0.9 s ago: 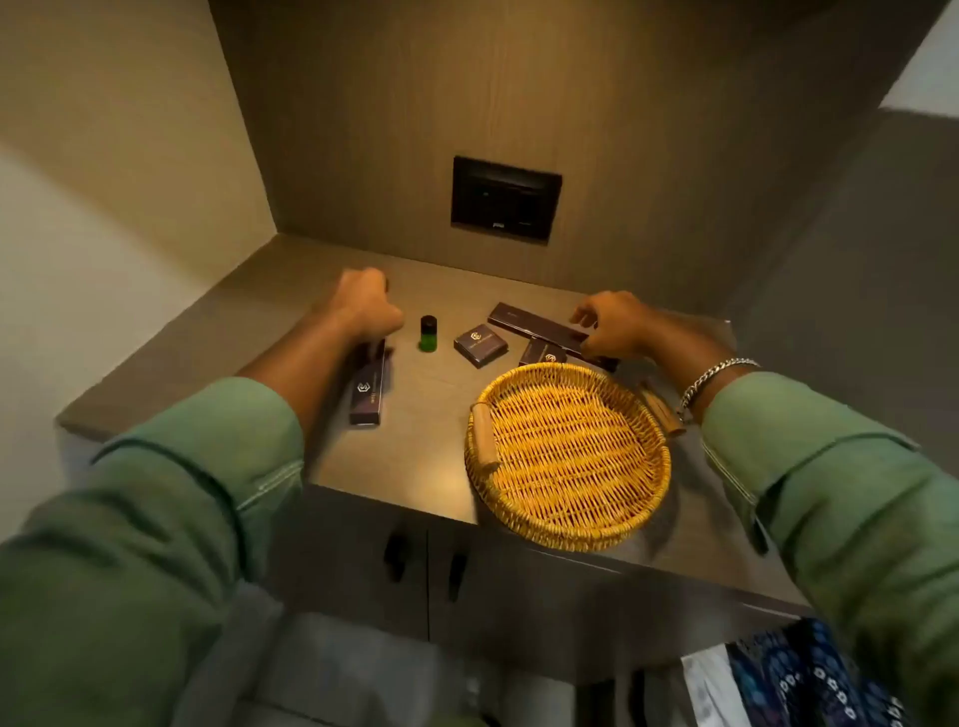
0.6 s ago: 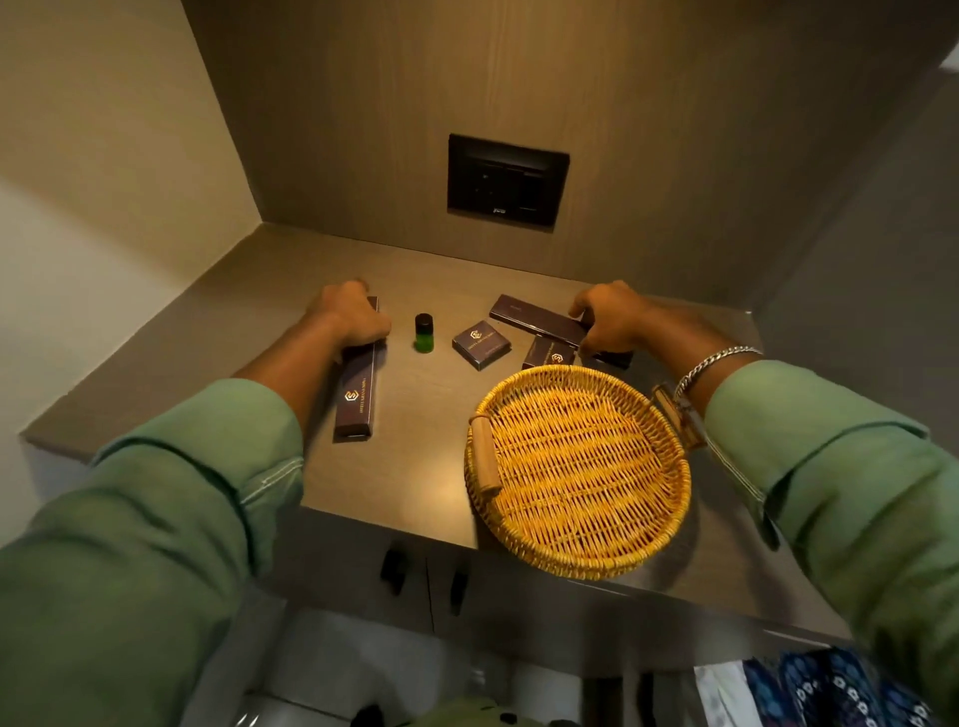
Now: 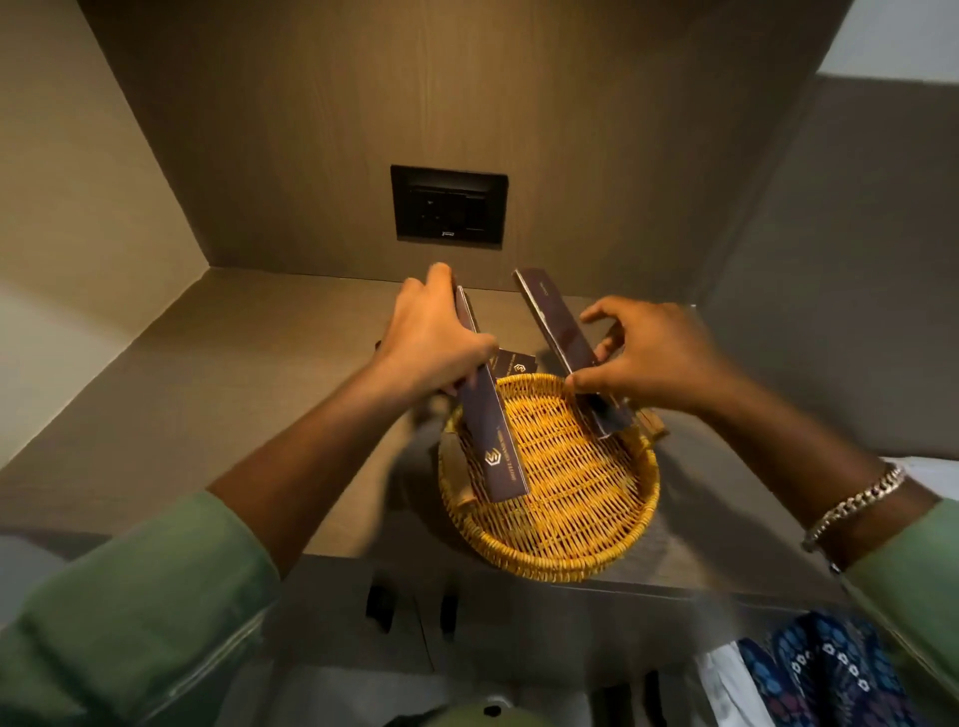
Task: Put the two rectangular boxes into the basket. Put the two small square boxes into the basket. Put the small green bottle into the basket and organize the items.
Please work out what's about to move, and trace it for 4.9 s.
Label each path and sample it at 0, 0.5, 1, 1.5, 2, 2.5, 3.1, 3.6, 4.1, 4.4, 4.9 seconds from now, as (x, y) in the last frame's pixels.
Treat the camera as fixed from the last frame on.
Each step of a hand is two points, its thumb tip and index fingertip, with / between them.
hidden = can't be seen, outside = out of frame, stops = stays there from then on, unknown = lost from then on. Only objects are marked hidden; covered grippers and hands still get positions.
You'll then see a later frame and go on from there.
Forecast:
long narrow brown box: (482, 397) (482, 447) stops
long wide brown box: (571, 351) (584, 420) (595, 431) (595, 431) (595, 431) (595, 431) (595, 431) (605, 435) (604, 443) stops
small square brown box: hidden hidden hidden (441, 356) (473, 271) (547, 404) (542, 446) (542, 446) (556, 457) (555, 467) (546, 462)
small square brown box: (514, 366) (514, 366) (514, 366) (502, 363) (503, 342) (592, 406) (569, 521) (578, 536) (579, 532) stops
left hand: (497, 340)/(461, 288) (506, 396)/(473, 363) (459, 328)/(476, 303) (433, 379)/(453, 349) (485, 310)/(471, 264) (559, 435)/(539, 391) (552, 407)/(570, 366) (569, 392)/(603, 364) (569, 460)/(550, 431) (574, 451)/(561, 409) (501, 462)/(492, 433)
right hand: (565, 388)/(577, 321) (578, 446)/(587, 401) (522, 344)/(514, 315) (501, 371)/(490, 335) (504, 359)/(501, 326) (602, 441)/(594, 384) (578, 540)/(552, 513) (608, 545)/(586, 546) (610, 531)/(600, 545) (608, 527)/(593, 531) (437, 337)/(426, 329)

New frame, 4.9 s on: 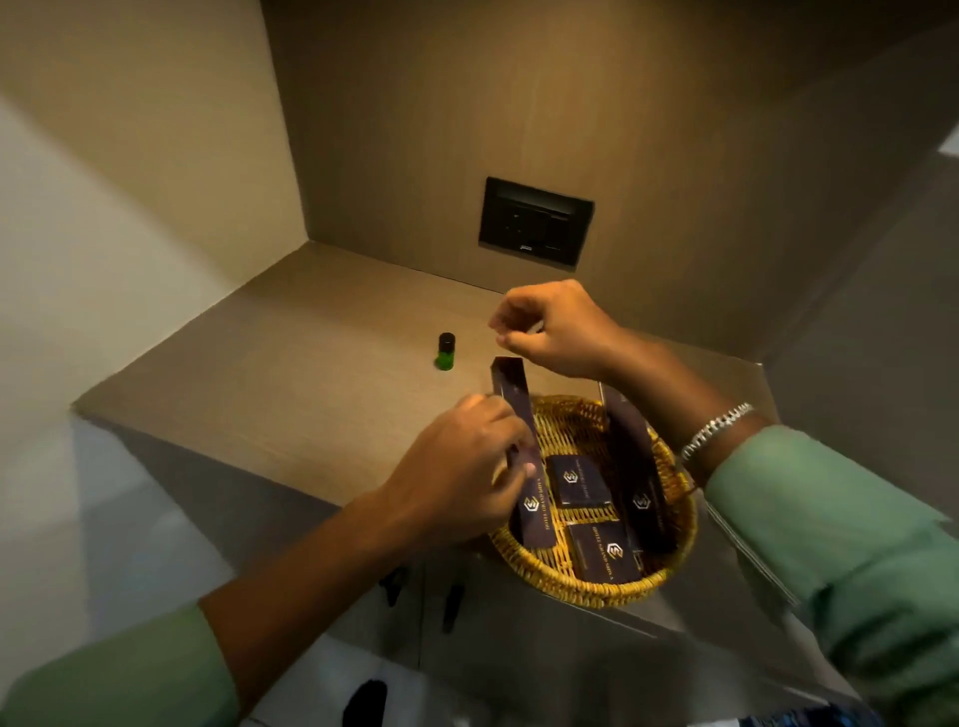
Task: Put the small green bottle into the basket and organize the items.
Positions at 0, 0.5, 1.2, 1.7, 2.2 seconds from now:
long narrow brown box: (523, 450) (523, 450) (523, 450) (523, 450) (482, 398)
long wide brown box: (635, 468) (635, 468) (635, 468) (635, 468) (585, 446)
small square brown box: (577, 480) (577, 480) (577, 480) (577, 480) (528, 440)
small square brown box: (602, 552) (602, 552) (602, 552) (602, 552) (516, 499)
small green bottle: (445, 351) (448, 343) (571, 436) (573, 441) (532, 404)
round yellow wicker basket: (592, 499) (592, 499) (592, 499) (592, 499) (524, 459)
left hand: (537, 465)/(534, 437) (530, 490)/(517, 462) (528, 477)/(520, 461) (495, 462)/(482, 446) (442, 393)/(447, 390)
right hand: (500, 339)/(491, 329) (458, 340)/(444, 331) (572, 439)/(558, 422) (653, 420)/(665, 407) (622, 435)/(630, 449)

